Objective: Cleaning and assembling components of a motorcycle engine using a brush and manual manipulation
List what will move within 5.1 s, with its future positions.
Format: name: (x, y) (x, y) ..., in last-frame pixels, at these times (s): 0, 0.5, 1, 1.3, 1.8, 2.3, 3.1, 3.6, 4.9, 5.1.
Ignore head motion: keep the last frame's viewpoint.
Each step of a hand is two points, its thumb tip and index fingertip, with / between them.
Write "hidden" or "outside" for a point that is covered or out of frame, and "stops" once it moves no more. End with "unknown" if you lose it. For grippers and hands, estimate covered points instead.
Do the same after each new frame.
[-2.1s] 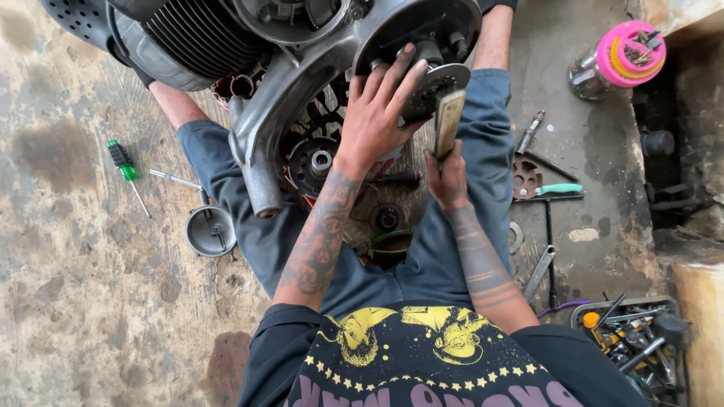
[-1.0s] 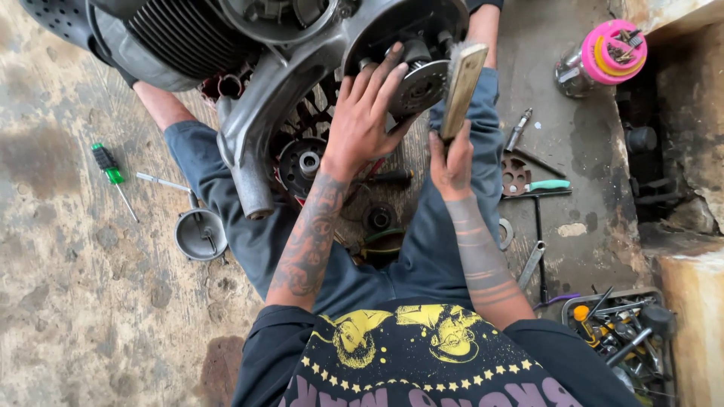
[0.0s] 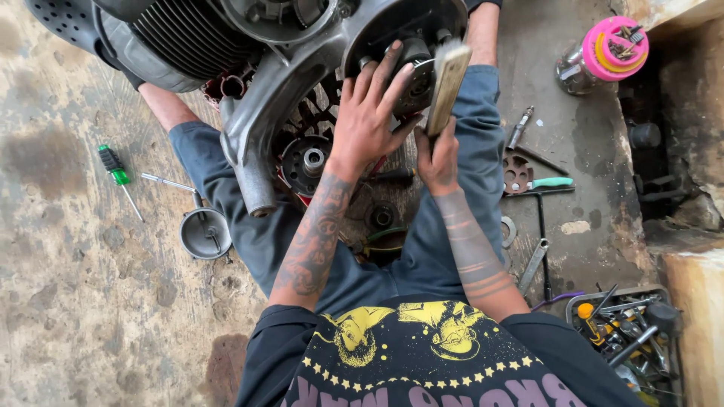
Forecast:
wooden-handled wire brush: (447, 93) (431, 112) (437, 125) (450, 92) (445, 111) (435, 127) (448, 115) (436, 126) (443, 125) (455, 91)
round metal clutch plate with gear: (417, 86) (424, 84) (425, 87) (420, 84) (425, 84) (431, 79) (432, 81) (432, 84) (430, 85) (425, 84)
left hand: (416, 116)/(410, 62) (411, 115)/(408, 54) (416, 114)/(406, 65) (415, 113)/(411, 60) (414, 112)/(407, 55) (412, 112)/(417, 54) (418, 110)/(410, 61) (419, 110)/(408, 47) stops

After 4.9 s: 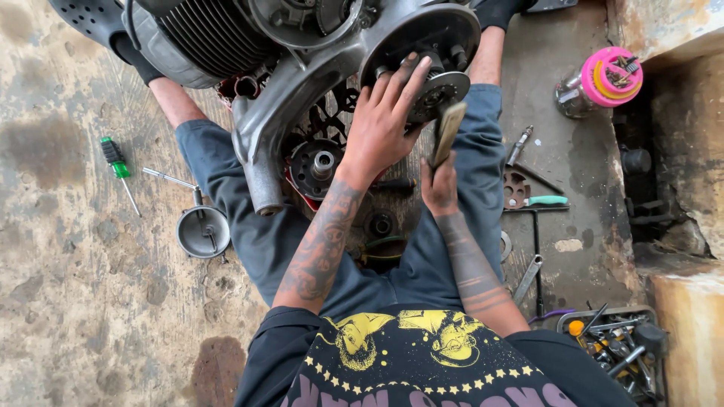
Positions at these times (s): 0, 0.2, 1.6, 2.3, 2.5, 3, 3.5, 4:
wooden-handled wire brush: (447, 136) (461, 103) (482, 129) (489, 114) (486, 113) (496, 134) (471, 124) (528, 99)
round metal clutch plate with gear: (439, 96) (434, 95) (426, 100) (440, 205) (436, 197) (414, 178) (423, 181) (446, 136)
left hand: (423, 122)/(423, 59) (423, 124)/(425, 60) (423, 128)/(413, 70) (448, 251)/(422, 167) (442, 243)/(424, 165) (409, 203)/(405, 162) (441, 218)/(391, 155) (392, 241)/(384, 184)
right hand: (423, 157)/(438, 145) (427, 143)/(440, 132) (448, 154)/(452, 148) (448, 138)/(474, 139) (449, 142)/(471, 140) (444, 171)/(441, 160) (445, 188)/(442, 171) (454, 159)/(470, 142)

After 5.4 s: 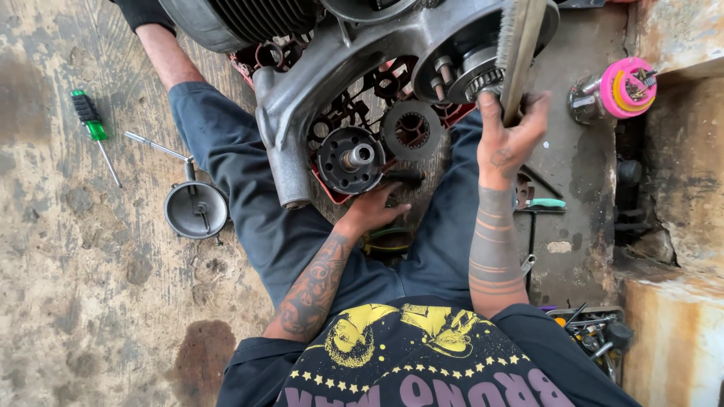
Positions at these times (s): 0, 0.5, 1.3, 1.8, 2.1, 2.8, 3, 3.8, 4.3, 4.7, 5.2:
wooden-handled wire brush: (519, 51) (564, 103) (487, 101) (497, 95) (480, 134) (485, 125) (475, 132) (473, 129) (485, 114) (496, 96) (509, 75)
left hand: (407, 206)/(400, 183) (411, 208)/(399, 186) (413, 216)/(401, 194) (458, 159)/(465, 118) (458, 98)/(472, 31) (465, 95)/(454, 42) (463, 91)/(452, 42) stops
right hand: (484, 89)/(513, 99) (528, 145)/(500, 138) (453, 145)/(473, 125) (462, 143)/(473, 126) (461, 162)/(464, 146) (465, 152)/(470, 137) (460, 154)/(466, 139) (456, 154)/(464, 135) (462, 148)/(468, 127) (473, 142)/(474, 116) (485, 129)/(477, 127)

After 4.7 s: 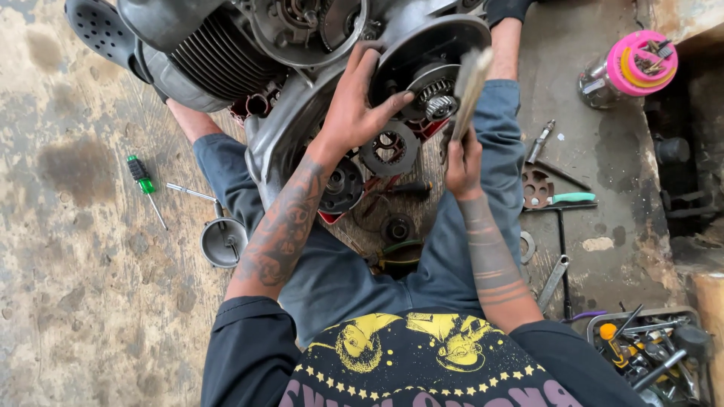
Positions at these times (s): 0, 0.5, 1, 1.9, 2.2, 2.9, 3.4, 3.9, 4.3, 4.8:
wooden-handled wire brush: (469, 96) (472, 75) (469, 80) (463, 86) (470, 118) (461, 93) (465, 96) (465, 92) (474, 121) (465, 139)
left hand: (409, 98)/(392, 55) (408, 101)/(392, 57) (407, 99)/(391, 55) (407, 100)/(392, 57) (404, 100)/(388, 58) (412, 91)/(387, 63) (406, 105)/(388, 62) (403, 113)/(389, 64) stops
right hand: (452, 144)/(451, 119) (455, 132)/(452, 129) (452, 132)/(451, 115) (455, 133)/(456, 122) (458, 144)/(457, 143) (457, 139)/(459, 140) (457, 140)/(456, 136) (459, 136)/(463, 127) (464, 153)/(463, 153) (463, 164)/(461, 157)

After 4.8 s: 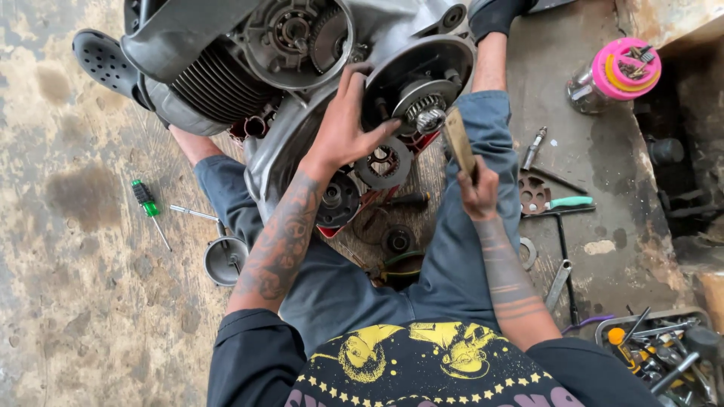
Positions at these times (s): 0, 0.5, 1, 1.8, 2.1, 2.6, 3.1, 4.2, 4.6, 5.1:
wooden-handled wire brush: (459, 144) (461, 135) (462, 114) (473, 136) (461, 110) (465, 108) (465, 114) (474, 127) (468, 132) (468, 122)
right hand: (458, 168)/(457, 162) (454, 162)/(453, 159) (454, 155)/(451, 150) (461, 165)/(462, 167) (453, 151)/(456, 148) (457, 152)/(461, 153) (454, 155)/(457, 156) (464, 164)/(465, 166) (457, 169)/(457, 167) (451, 164)/(451, 154)

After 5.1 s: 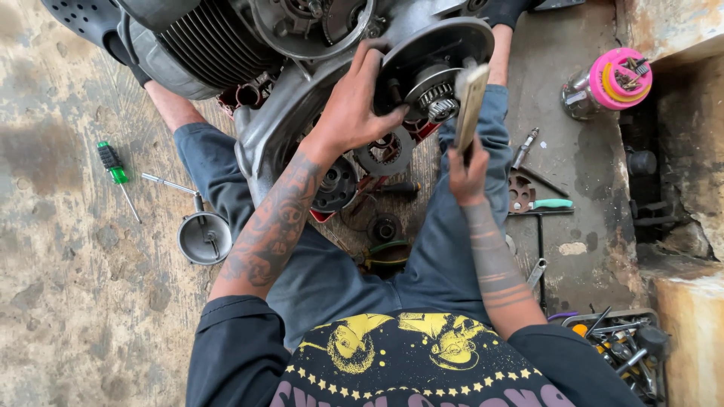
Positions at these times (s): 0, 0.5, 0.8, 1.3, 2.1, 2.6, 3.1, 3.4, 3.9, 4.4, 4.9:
wooden-handled wire brush: (469, 110) (444, 115) (449, 113) (448, 128) (444, 134) (486, 123) (466, 122) (435, 118) (461, 127) (455, 87) (430, 124)
left hand: (402, 113)/(389, 53) (402, 111)/(392, 56) (403, 109)/(393, 56) (410, 106)/(383, 64) (398, 111)/(373, 57) (404, 107)/(369, 50) (397, 88)/(375, 31) (403, 88)/(388, 36) (402, 91)/(388, 42) (399, 90)/(385, 43) (401, 124)/(383, 64)
right hand: (449, 150)/(448, 141) (435, 156)/(441, 140) (433, 153)/(444, 137) (432, 161)/(437, 149) (433, 166)/(430, 156) (471, 162)/(476, 147) (454, 157)/(457, 149) (430, 152)/(440, 137) (444, 157)/(449, 146) (448, 127)/(470, 111) (429, 151)/(433, 153)

